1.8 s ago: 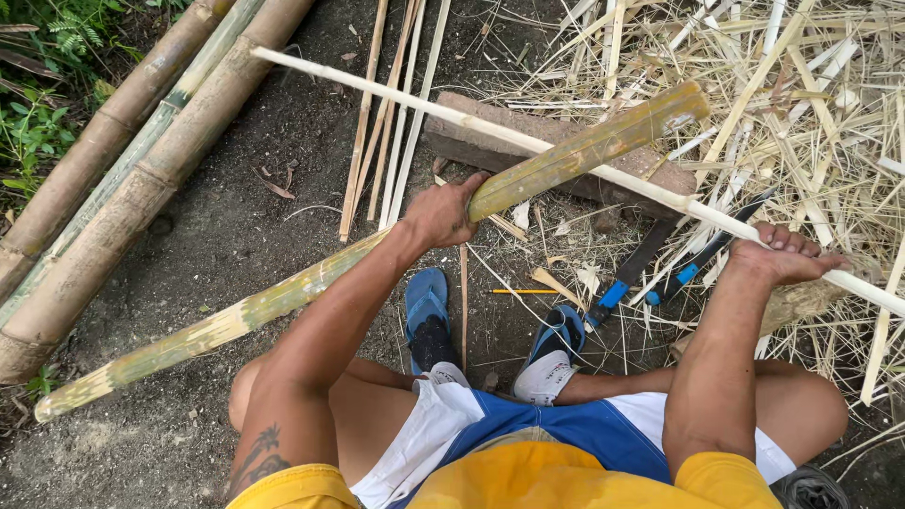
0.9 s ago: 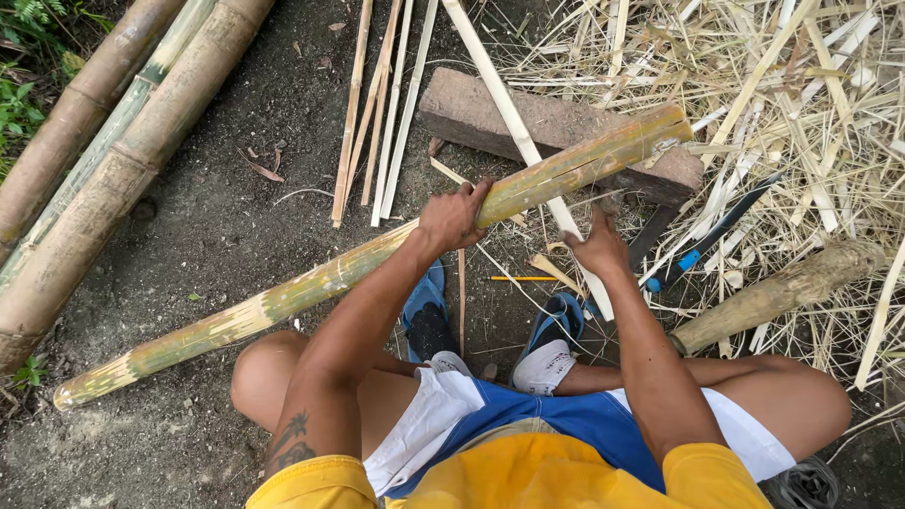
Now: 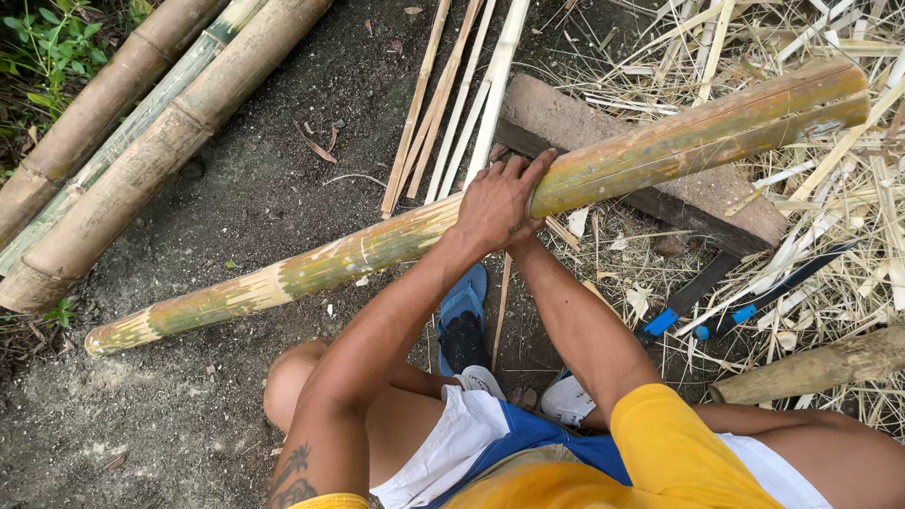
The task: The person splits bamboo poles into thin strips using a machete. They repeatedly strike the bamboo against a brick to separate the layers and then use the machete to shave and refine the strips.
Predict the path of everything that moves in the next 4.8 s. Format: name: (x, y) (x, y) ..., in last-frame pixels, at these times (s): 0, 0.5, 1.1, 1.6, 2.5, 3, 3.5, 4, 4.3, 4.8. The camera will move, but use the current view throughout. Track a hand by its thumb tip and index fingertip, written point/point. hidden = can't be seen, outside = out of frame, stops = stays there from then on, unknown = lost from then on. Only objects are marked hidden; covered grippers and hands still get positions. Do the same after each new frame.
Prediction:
green-skinned split bamboo length: (467, 215) (452, 249) (494, 286) (491, 314) (472, 309) (502, 354) stops
pale bamboo strip: (501, 71) (540, 120) stops
tan bamboo strip: hidden hidden hidden (460, 183) (475, 234) (509, 207) (425, 177) (566, 256) (565, 233) (606, 239)
thin tan bamboo strip: hidden hidden hidden hidden hidden (563, 228) (468, 274) (565, 266) (564, 240) (605, 246)
left hand: (538, 228)/(548, 150) (578, 213)/(548, 168) (599, 222)/(558, 191) (516, 151)/(523, 132) (608, 222)/(575, 183) (637, 174)/(603, 165) (576, 102)/(550, 83) (516, 278)/(504, 216) (506, 271)/(500, 254) (569, 240)/(558, 235)
right hand: (500, 181)/(484, 168) (667, 208)/(624, 183) (641, 204)/(624, 194) (603, 236)/(611, 246) (668, 205)/(677, 210) (639, 207)/(615, 188) (636, 265)/(613, 278) (748, 201)/(705, 194) (689, 202)/(684, 201) (666, 218)/(633, 221)

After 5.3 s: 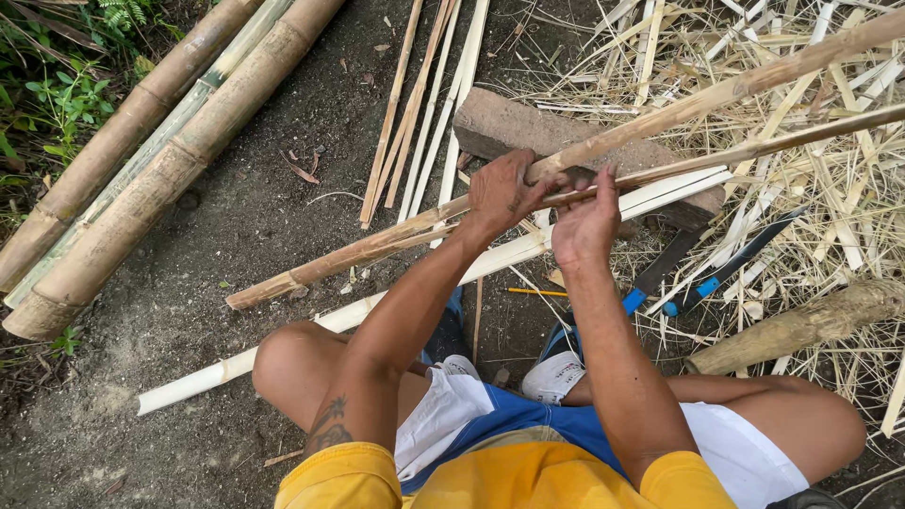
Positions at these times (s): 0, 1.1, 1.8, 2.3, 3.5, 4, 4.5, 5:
green-skinned split bamboo length: (467, 271) (467, 271) (467, 271) (467, 271) (467, 271) (498, 213) (615, 204) (488, 207)
tan bamboo strip: (552, 167) (556, 167) (504, 241) (506, 144) (400, 118) stops
thin tan bamboo strip: (573, 197) (553, 241) (503, 249) (509, 151) (405, 128) stops
long whitish bamboo strip: hidden hidden hidden hidden hidden hidden (622, 209) (520, 270)
left hand: (564, 179)/(535, 167) (535, 187)/(513, 188) (499, 244)/(527, 218) (492, 153)/(507, 101) (484, 227)/(479, 204) (539, 244)/(541, 235) (597, 184)/(569, 207) (533, 143)/(515, 176)
right hand: (613, 169)/(596, 175) (568, 229)/(542, 247) (592, 224)/(593, 228) (590, 278)/(596, 273) (530, 236)/(528, 251) (597, 241)/(583, 255) (659, 190)/(634, 188) (626, 222)/(613, 220)

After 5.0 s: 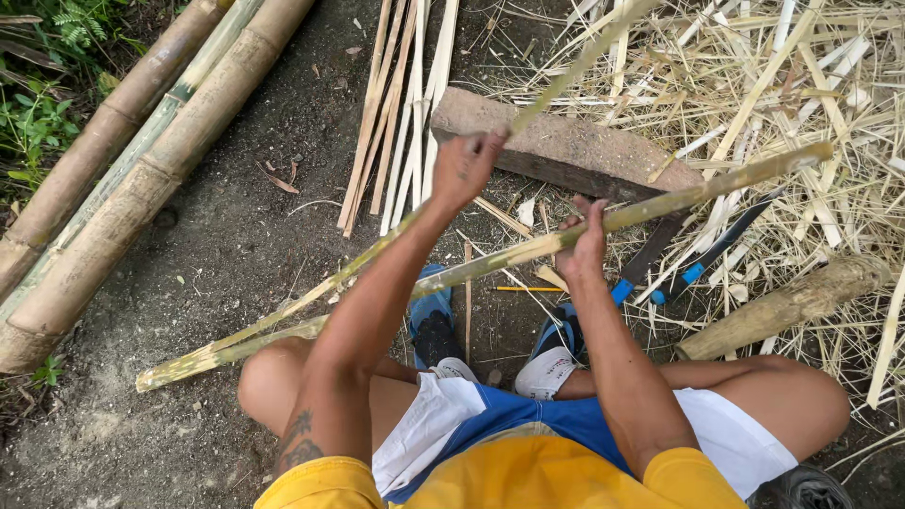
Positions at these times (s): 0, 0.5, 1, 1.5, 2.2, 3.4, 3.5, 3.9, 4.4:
green-skinned split bamboo length: (431, 209) (515, 226) (571, 180) (356, 90) (510, 207) (468, 151) (505, 148) (512, 136) (403, 109)
long whitish bamboo strip: (502, 259) (523, 232) (599, 182) (622, 275) (560, 251) (476, 161) (493, 161) (512, 145) (412, 110)
left hand: (503, 130)/(488, 165) (473, 264)/(460, 257) (548, 202)/(524, 198) (390, 74)/(385, 105) (514, 217)/(489, 221) (456, 150)/(478, 123) (472, 154)/(484, 114) (562, 290)/(552, 268) (418, 200)/(398, 183)
right hand: (605, 204)/(592, 202) (648, 175)/(622, 173) (623, 162)/(604, 162) (657, 253)/(633, 271) (615, 232)/(599, 245) (641, 256)/(651, 240) (622, 256)/(627, 247) (518, 198)/(529, 212) (468, 201)/(471, 204)

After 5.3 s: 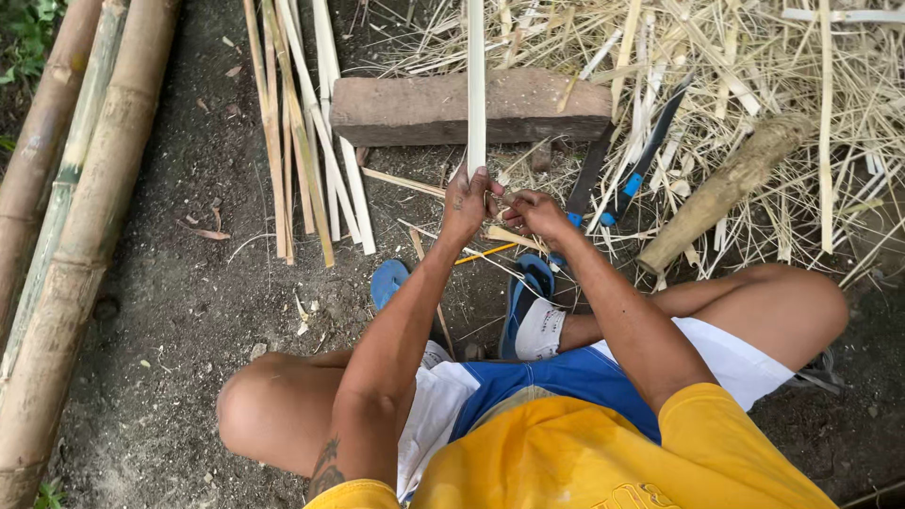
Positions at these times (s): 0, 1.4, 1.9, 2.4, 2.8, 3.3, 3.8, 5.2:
long whitish bamboo strip: (477, 85) (579, 103) (616, 123) (628, 119) (630, 121) (605, 96) (524, 98) (499, 128)
machete with blue handle: (645, 160) (664, 154) (728, 152) (623, 180) (614, 190) (603, 160) (590, 138) (487, 178)
left hand: (482, 169)/(489, 165) (598, 241)/(604, 226) (610, 206)/(612, 192) (583, 207)/(579, 203) (565, 199)/(558, 198) (561, 212)/(542, 191) (494, 154)/(493, 162) (480, 240)/(459, 233)
right hand: (513, 200)/(505, 200) (624, 189)/(630, 205) (693, 158)/(679, 160) (629, 195)/(606, 208) (604, 211)/(597, 222) (605, 198)/(592, 211) (585, 184)/(600, 173) (538, 205)/(558, 193)

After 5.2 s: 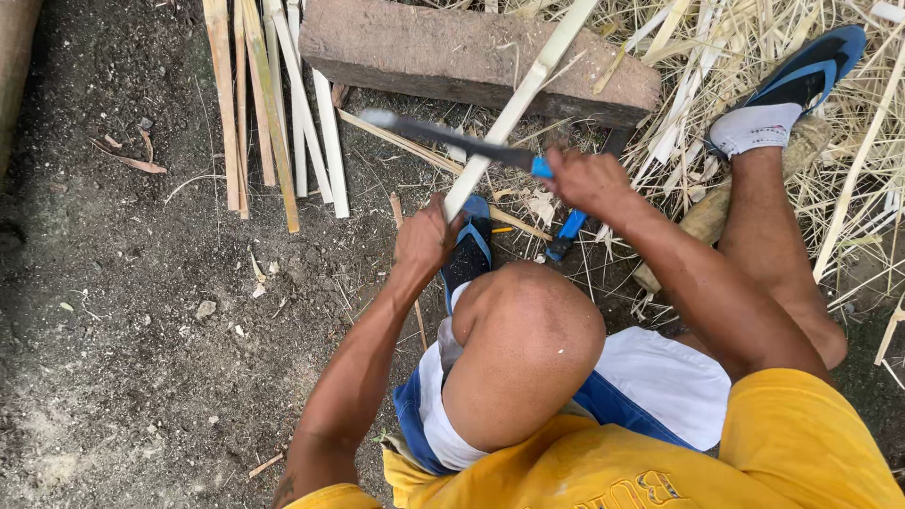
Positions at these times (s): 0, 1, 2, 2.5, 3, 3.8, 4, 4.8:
long whitish bamboo strip: (520, 102) (513, 120) (490, 158) (468, 204) (462, 202) (483, 180) (467, 216) (469, 222)
machete with blue handle: (488, 150) (554, 90) (567, 88) (502, 147) (586, 83) (525, 135) (576, 93) (612, 88)
left hand: (465, 213)/(440, 199) (482, 196)/(456, 185) (436, 258)/(419, 250) (453, 254)/(442, 249) (468, 223)/(448, 206) (491, 198)/(475, 189) (465, 225)/(454, 222) (440, 258)/(432, 260)
right hand: (536, 180)/(560, 166) (569, 143)/(596, 143) (581, 129)/(611, 130) (542, 187)/(568, 179) (601, 133)/(630, 132) (565, 171)/(594, 167) (591, 139)/(624, 139) (631, 125)/(664, 120)

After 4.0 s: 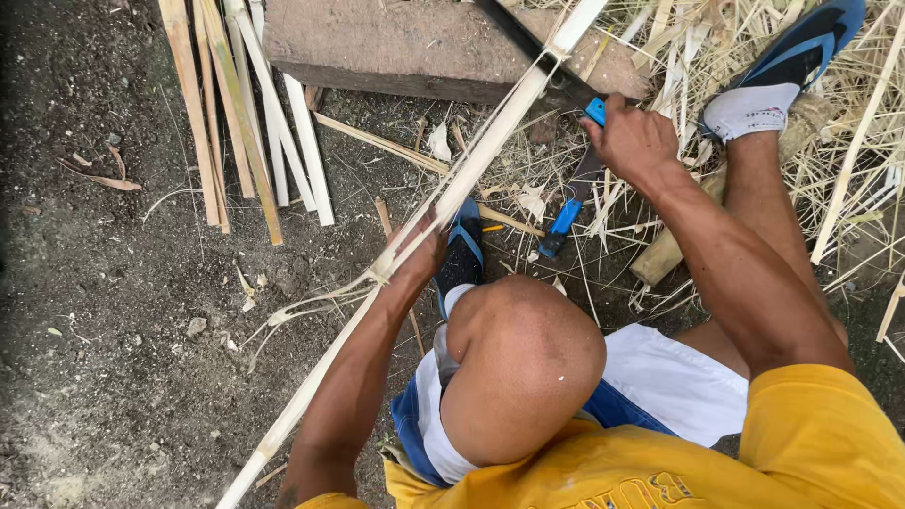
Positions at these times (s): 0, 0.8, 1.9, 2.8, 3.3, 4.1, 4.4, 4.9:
long whitish bamboo strip: (445, 209) (449, 214) (437, 213) (434, 207) (423, 205) (417, 213) (422, 217) (429, 199)
machete with blue handle: (554, 68) (593, 60) (603, 61) (626, 62) (488, 180) (578, 76) (635, 56) (502, 131)
left hand: (447, 214)/(437, 210) (424, 248)/(416, 250) (428, 238)/(429, 262) (431, 215)/(426, 222) (429, 206)/(427, 206) (408, 228)/(403, 225) (426, 240)/(405, 217) (433, 206)/(428, 220)
right hand: (572, 117)/(607, 115) (614, 99)/(648, 91) (631, 111)/(666, 111) (639, 119)/(661, 107) (542, 213)/(567, 187) (618, 122)/(652, 120) (649, 114)/(675, 123) (538, 189)/(567, 183)

